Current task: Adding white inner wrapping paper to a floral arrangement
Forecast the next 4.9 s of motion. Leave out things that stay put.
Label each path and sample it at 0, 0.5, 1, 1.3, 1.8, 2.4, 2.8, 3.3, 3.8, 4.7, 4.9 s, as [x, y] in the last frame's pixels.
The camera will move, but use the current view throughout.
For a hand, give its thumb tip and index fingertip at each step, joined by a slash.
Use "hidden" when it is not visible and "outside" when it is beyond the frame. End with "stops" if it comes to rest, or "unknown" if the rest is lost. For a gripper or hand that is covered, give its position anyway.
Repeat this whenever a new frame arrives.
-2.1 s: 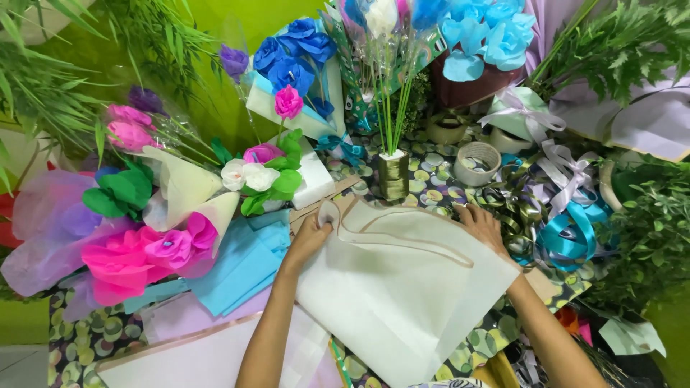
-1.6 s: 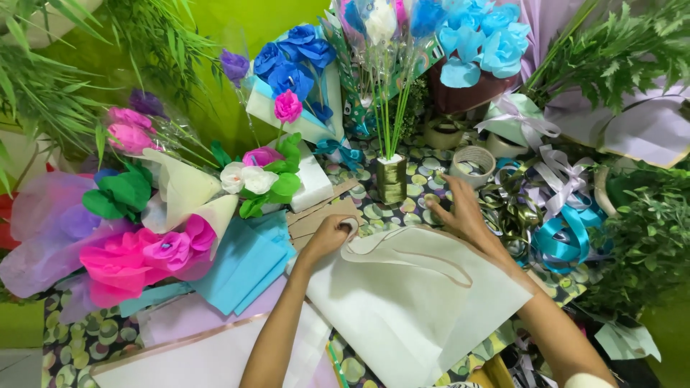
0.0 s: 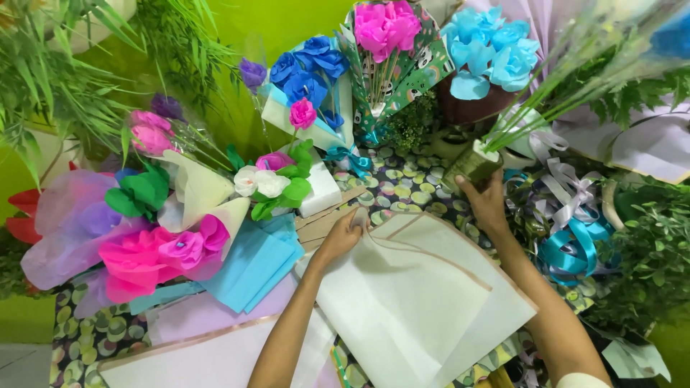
white wrapping paper with gold trim: [415, 293] [416, 295] [418, 303] [412, 299] [403, 293] [407, 288] [400, 284] [424, 255] [431, 205] [429, 215] [428, 218]
blue and white flower arrangement with olive-green base: [544, 95] [542, 115] [398, 111] [384, 105] [369, 101] [412, 99] [423, 102] stops
left hand: [359, 228]/[370, 210] [361, 229]/[373, 228] [357, 222]/[369, 221] [349, 224]/[360, 224] [348, 227]/[358, 227] [356, 221]/[364, 202] [348, 219]/[356, 207] [326, 200]/[334, 201] [354, 219]/[334, 182] [383, 237]/[371, 220] [391, 244]/[391, 249]
right hand: [458, 177]/[478, 157] [458, 208]/[481, 185] [378, 203]/[389, 173] [385, 198]/[393, 172] [369, 195]/[387, 163] [410, 190]/[410, 167] [433, 202]/[432, 193] [461, 206]/[453, 199] [460, 145]/[459, 145] [468, 138]/[474, 132] [470, 133]/[469, 134]

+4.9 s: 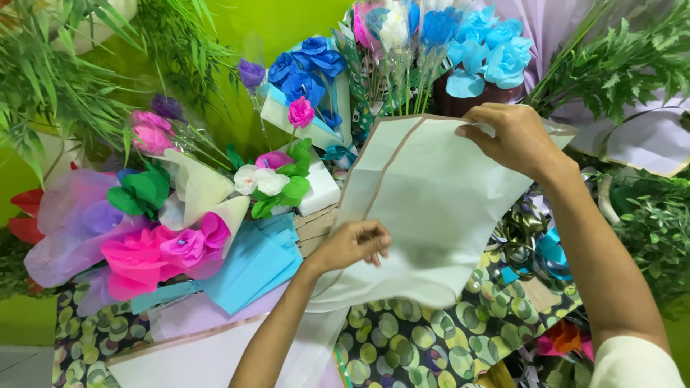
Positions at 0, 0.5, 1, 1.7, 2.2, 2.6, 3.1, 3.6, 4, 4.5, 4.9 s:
white wrapping paper with gold trim: [426, 213] [415, 251] [409, 236] [400, 271] [389, 292] [387, 295] [392, 299] [398, 292] [421, 292] [416, 289] [416, 288]
left hand: [390, 239]/[390, 245] [378, 188]/[374, 186] [370, 180]/[359, 183] [347, 217]/[342, 212] [339, 260]/[343, 252] [334, 250]/[342, 250] [360, 224]/[372, 216] [375, 217]/[374, 220] [375, 225]/[374, 225] [373, 222]/[374, 215] [374, 231]/[383, 230]
right hand: [465, 129]/[464, 130] [447, 156]/[448, 132] [477, 200]/[480, 195] [485, 241]/[480, 230] [462, 281]/[446, 258] [479, 289]/[444, 273] [478, 247]/[468, 231] [504, 249]/[503, 237] [515, 241]/[513, 224] [470, 251]/[473, 234] [482, 250]/[461, 243]

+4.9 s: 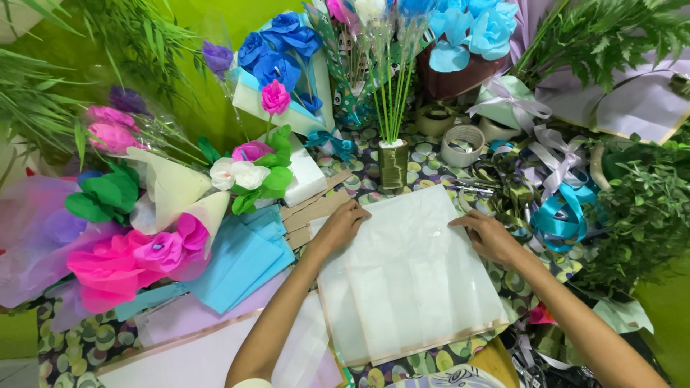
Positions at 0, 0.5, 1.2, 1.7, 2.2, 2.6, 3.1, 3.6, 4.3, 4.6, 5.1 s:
white wrapping paper with gold trim: [408, 274] [400, 271] [396, 255] [397, 262] [402, 269] stops
left hand: [361, 219]/[370, 217] [374, 242]/[388, 232] [343, 233]/[336, 234] [338, 222]/[330, 233] [331, 246]/[320, 238] [324, 250]/[315, 248] [395, 227]/[398, 204] [432, 241]/[419, 213] [419, 236]/[406, 208] [384, 245]/[373, 218] [378, 234]/[370, 205]
right hand: [472, 230]/[451, 224] [452, 241]/[446, 240] [442, 217]/[446, 222] [451, 219]/[449, 225] [449, 234]/[450, 234] [454, 236]/[457, 225] [452, 239]/[456, 223] [451, 220]/[459, 222] [419, 228]/[415, 207] [412, 227]/[422, 203] [435, 228]/[423, 195]

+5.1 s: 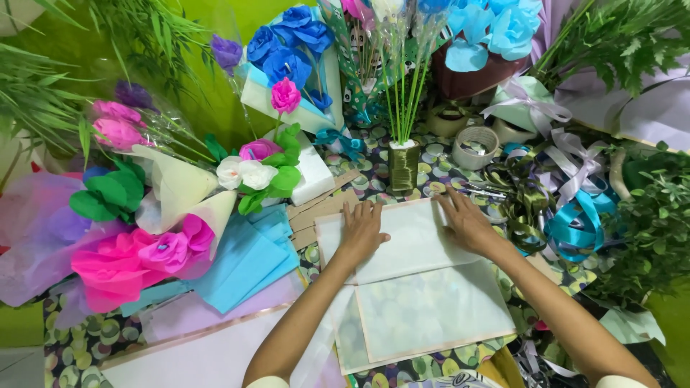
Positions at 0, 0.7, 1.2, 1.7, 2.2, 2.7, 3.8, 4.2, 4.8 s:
left hand: [387, 236]/[380, 206] [387, 237]/[379, 201] [388, 236]/[403, 205] [400, 233]/[416, 222] [407, 244]/[421, 230] [411, 233]/[410, 233] [413, 248]/[405, 250] [410, 256]/[409, 252] [411, 262]/[402, 267]
right hand: [446, 232]/[435, 197] [464, 243]/[460, 233] [473, 249]/[462, 238] [474, 258]/[466, 257] [477, 260]/[473, 261] [486, 251]/[484, 250] [461, 255]/[462, 255] [465, 256]/[466, 257] [470, 260]/[474, 261]

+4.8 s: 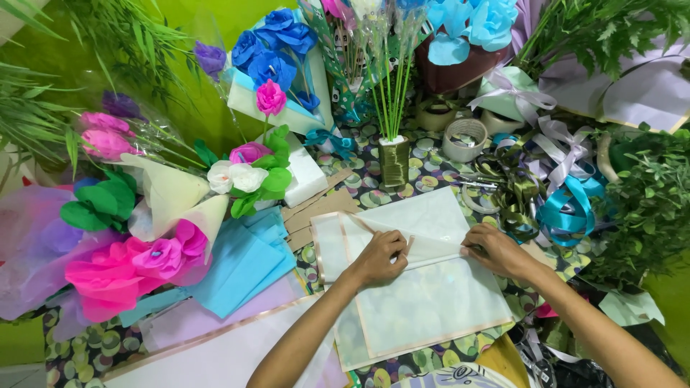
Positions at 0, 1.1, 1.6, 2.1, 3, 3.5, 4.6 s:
white wrapping paper with gold trim: [406, 274] [405, 274] [404, 274] [404, 275] [403, 269] [389, 237] [403, 276]
left hand: [404, 258]/[396, 263] [409, 247]/[404, 252] [411, 252]/[411, 240] [408, 255]/[412, 241] [449, 318]/[446, 287] [444, 309]/[445, 279] [432, 264]/[436, 254]
right hand: [464, 252]/[468, 253] [455, 248]/[454, 241] [440, 264]/[429, 250] [427, 248]/[425, 233] [424, 239]/[437, 234] [426, 163]/[436, 160] [426, 250]/[422, 240]

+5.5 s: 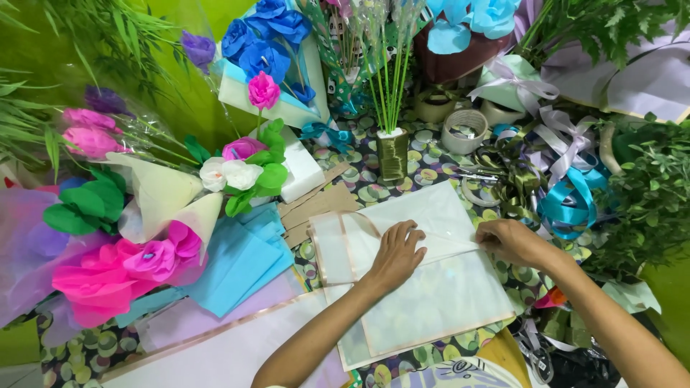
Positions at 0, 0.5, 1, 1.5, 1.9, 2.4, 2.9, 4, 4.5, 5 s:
white wrapping paper with gold trim: [406, 271] [407, 270] [407, 271] [407, 271] [407, 272] [406, 270] [402, 268] [388, 261] [380, 251] [381, 254]
left hand: [423, 249]/[421, 238] [421, 246]/[423, 234] [425, 238]/[417, 235] [431, 245]/[433, 242] [423, 255]/[426, 239] [440, 263]/[429, 243] [429, 257]/[425, 242] [422, 245]/[432, 229] [442, 287]/[436, 254] [466, 314]/[471, 313]
right hand: [481, 247]/[479, 245] [473, 246]/[470, 245] [458, 246]/[460, 246] [456, 242]/[455, 237] [454, 251]/[444, 245] [488, 187]/[484, 177] [453, 244]/[468, 226] [437, 239]/[426, 228] [457, 201]/[453, 201] [438, 154]/[450, 160]

